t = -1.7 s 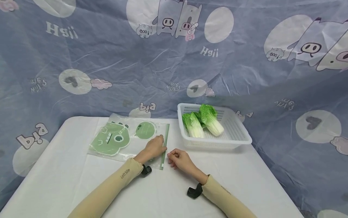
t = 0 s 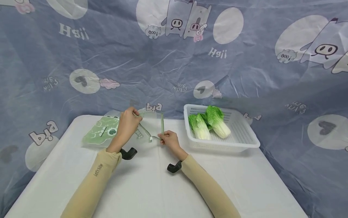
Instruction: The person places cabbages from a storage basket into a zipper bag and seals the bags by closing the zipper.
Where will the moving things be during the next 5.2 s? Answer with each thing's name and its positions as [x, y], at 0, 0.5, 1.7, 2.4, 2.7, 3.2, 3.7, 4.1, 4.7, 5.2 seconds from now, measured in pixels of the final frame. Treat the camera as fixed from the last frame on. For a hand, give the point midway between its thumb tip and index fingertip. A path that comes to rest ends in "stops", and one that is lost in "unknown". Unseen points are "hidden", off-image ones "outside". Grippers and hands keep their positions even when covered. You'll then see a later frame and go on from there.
clear zipper bag with green print: [123, 130] [122, 130] [124, 135] [125, 136] [124, 136] [125, 135] [125, 135] [126, 134] [128, 135] [132, 138]
napa cabbage: [200, 127] [200, 127] [200, 127] [199, 127] [199, 126] [202, 121] [208, 111] [194, 115] [164, 125] [151, 137]
left hand: [143, 116] [139, 114] [152, 125] [155, 128] [155, 129] [155, 128] [155, 125] [156, 124] [157, 120] [163, 123]
right hand: [163, 136] [165, 138] [200, 122] [203, 129] [203, 130] [209, 123] [213, 110] [195, 117] [166, 126] [157, 137]

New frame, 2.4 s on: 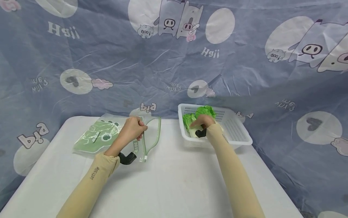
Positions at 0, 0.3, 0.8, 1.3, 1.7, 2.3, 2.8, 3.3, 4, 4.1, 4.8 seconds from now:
clear zipper bag with green print: [119, 137] [118, 137] [118, 136] [119, 135] [120, 135] [122, 135] [126, 139] [128, 138] stops
napa cabbage: [194, 126] [193, 125] [196, 120] [202, 110] [188, 114] [159, 125] [146, 137] [143, 138] [146, 137] stops
napa cabbage: [210, 120] [210, 120] [210, 120] [210, 120] [210, 120] [210, 120] [210, 120] [210, 120] [210, 120] [210, 120] [201, 126]
left hand: [149, 128] [149, 129] [149, 128] [149, 125] [151, 124] [151, 120] [157, 123] [156, 123] [156, 124] stops
right hand: [198, 128] [197, 129] [203, 122] [207, 109] [188, 116] [160, 126] [151, 137] [153, 139] [185, 125] [191, 124] [209, 126]

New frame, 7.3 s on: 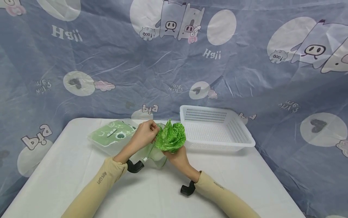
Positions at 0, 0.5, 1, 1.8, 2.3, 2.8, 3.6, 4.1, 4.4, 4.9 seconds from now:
clear zipper bag with green print: [127, 140] [126, 142] [122, 142] [124, 143] [131, 139] [130, 136] [132, 138] [145, 139] [157, 138] [164, 135]
napa cabbage: [145, 144] hidden hidden [137, 144] [140, 140] [141, 134] [148, 139] [158, 137] [164, 135] [166, 130]
napa cabbage: [167, 141] [164, 146] [162, 150] [153, 150] [145, 148] [138, 146] [135, 145] hidden hidden hidden
left hand: [163, 130] [162, 133] [162, 135] [167, 138] [171, 145] [164, 135] [155, 126] [159, 128] [151, 153] [150, 142]

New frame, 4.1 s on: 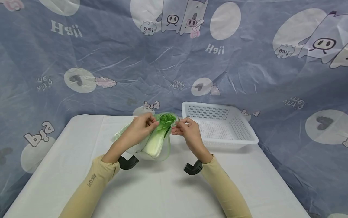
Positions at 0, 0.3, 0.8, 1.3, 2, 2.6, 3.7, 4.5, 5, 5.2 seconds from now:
clear zipper bag with green print: [147, 136] [158, 136] [165, 133] [161, 125] [157, 125] [146, 123] [132, 136] [137, 136] [141, 138] [140, 139]
napa cabbage: [160, 134] [165, 133] [168, 127] [171, 119] [162, 119] [153, 117] [148, 135] [149, 130] stops
napa cabbage: hidden hidden hidden [159, 138] [152, 137] [144, 136] [132, 147] [138, 147] [142, 149] [141, 150]
left hand: [161, 126] [153, 151] [151, 140] [152, 114] [143, 106] [128, 99] [153, 116] [142, 109] stops
right hand: [181, 123] [186, 121] [191, 118] [201, 115] [194, 119] [191, 118] [152, 117] [154, 119] stops

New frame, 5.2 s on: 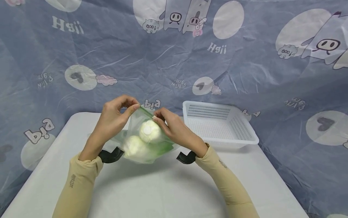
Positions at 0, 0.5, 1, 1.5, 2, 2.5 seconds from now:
clear zipper bag with green print: [142, 137] [148, 142] [148, 140] [139, 139] [130, 133] [137, 136]
napa cabbage: [151, 131] [154, 136] [155, 135] [149, 132] [135, 126] [145, 129]
napa cabbage: [142, 148] [145, 153] [145, 151] [139, 150] [128, 146] [136, 147]
left hand: [143, 107] [150, 113] [152, 114] [143, 111] [123, 102] [138, 116]
right hand: [158, 119] [159, 125] [161, 124] [161, 127] [170, 132] [175, 127]

